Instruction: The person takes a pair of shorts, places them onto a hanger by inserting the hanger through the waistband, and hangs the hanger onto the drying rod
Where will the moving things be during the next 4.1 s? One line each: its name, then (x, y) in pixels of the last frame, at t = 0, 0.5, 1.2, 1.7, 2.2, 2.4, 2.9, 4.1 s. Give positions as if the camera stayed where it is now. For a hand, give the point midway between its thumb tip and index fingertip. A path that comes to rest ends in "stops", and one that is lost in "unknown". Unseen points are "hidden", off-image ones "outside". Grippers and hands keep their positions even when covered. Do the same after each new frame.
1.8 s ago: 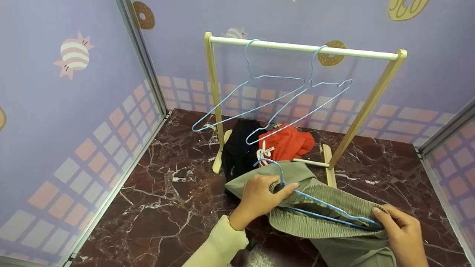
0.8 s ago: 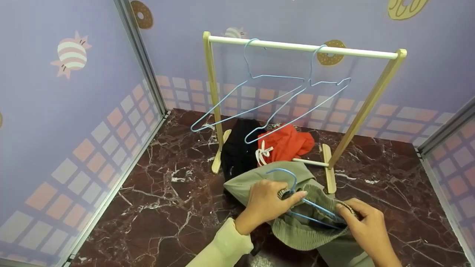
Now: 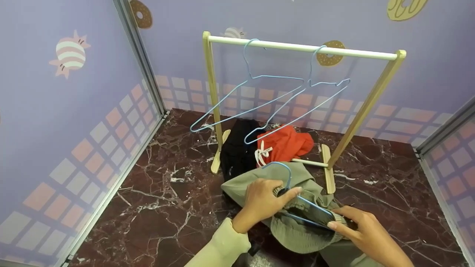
olive green shorts: (304, 215) (305, 216) (304, 215) (305, 214) (311, 214) (312, 214) (313, 215) (324, 218)
blue wire hanger: (298, 200) (297, 199) (297, 200) (299, 201) (305, 199) (307, 199) (310, 199) (323, 201)
left hand: (283, 191) (282, 189) (283, 190) (279, 193) (274, 190) (273, 189) (269, 188) (260, 183)
right hand: (325, 215) (333, 221) (331, 227) (329, 222) (343, 224) (345, 225) (350, 226) (371, 234)

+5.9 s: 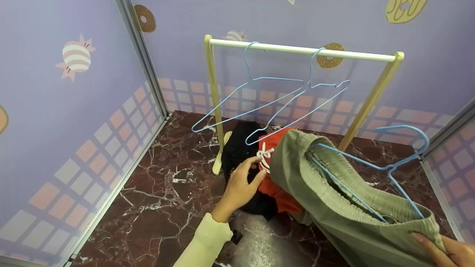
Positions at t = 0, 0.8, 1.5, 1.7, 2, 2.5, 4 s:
olive green shorts: (353, 211) (375, 192) (369, 180) (366, 179) (360, 175) (355, 166) (345, 163)
blue wire hanger: (382, 180) (424, 153) (416, 138) (412, 135) (401, 130) (385, 116) (359, 103)
left hand: (261, 162) (264, 173) (266, 182) (267, 183) (269, 183) (270, 186) (279, 189)
right hand: (416, 234) (433, 215) (415, 199) (413, 203) (402, 192) (392, 175) (370, 148)

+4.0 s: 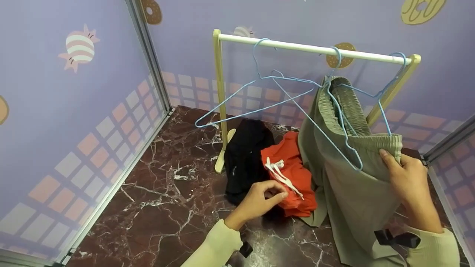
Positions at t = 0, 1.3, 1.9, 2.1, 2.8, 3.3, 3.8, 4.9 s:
red shorts with white drawstring: (288, 175) (288, 181) (292, 183) (292, 182) (293, 181) (298, 187) (301, 192) (317, 208)
left hand: (284, 191) (290, 183) (302, 188) (307, 192) (308, 194) (295, 185) (295, 185) (281, 188)
right hand: (380, 153) (386, 163) (315, 186) (311, 185) (311, 183) (320, 184) (319, 188) (349, 190)

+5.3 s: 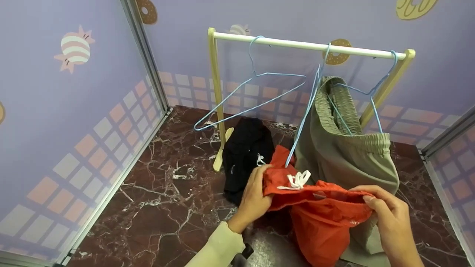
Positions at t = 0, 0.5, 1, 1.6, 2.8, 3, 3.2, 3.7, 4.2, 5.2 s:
red shorts with white drawstring: (315, 205) (315, 207) (314, 208) (311, 210) (301, 213) (301, 213) (300, 214) (299, 216) (298, 217) (295, 217)
left hand: (269, 174) (268, 178) (269, 180) (270, 188) stops
right hand: (355, 189) (358, 189) (355, 187) (347, 188) (317, 199) (315, 201) (308, 196) (305, 178) (300, 158) (290, 141)

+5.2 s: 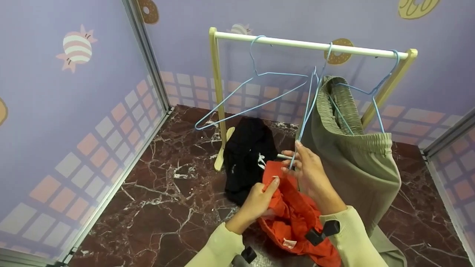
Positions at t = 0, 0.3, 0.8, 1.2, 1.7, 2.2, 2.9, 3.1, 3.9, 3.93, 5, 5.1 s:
blue wire hanger: (312, 104) (313, 104) (311, 105) (312, 104) (319, 102) (323, 100) (329, 105) (334, 108) (336, 121) (336, 122) (328, 144) (327, 145)
left hand: (270, 188) (270, 188) (269, 188) (269, 188) (269, 188) (269, 188) (268, 188) (268, 188) (268, 186) (268, 186) (262, 176) (260, 176)
right hand: (291, 141) (291, 141) (293, 142) (294, 141) (301, 141) (305, 139) (311, 150) (311, 152) (315, 164) (315, 165) (319, 188) (319, 189)

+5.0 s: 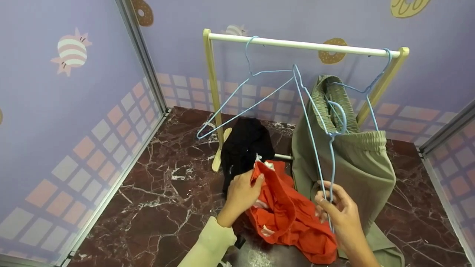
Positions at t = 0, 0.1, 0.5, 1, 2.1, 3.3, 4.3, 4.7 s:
blue wire hanger: (323, 142) (323, 144) (321, 153) (318, 165) (313, 191) (304, 208) (296, 205) (293, 204)
left hand: (258, 176) (257, 176) (254, 164) (253, 161) (243, 157) (245, 158) (254, 170) (261, 174)
right hand: (315, 186) (316, 188) (319, 196) (324, 207) (333, 233) (341, 245) (332, 243) (330, 242)

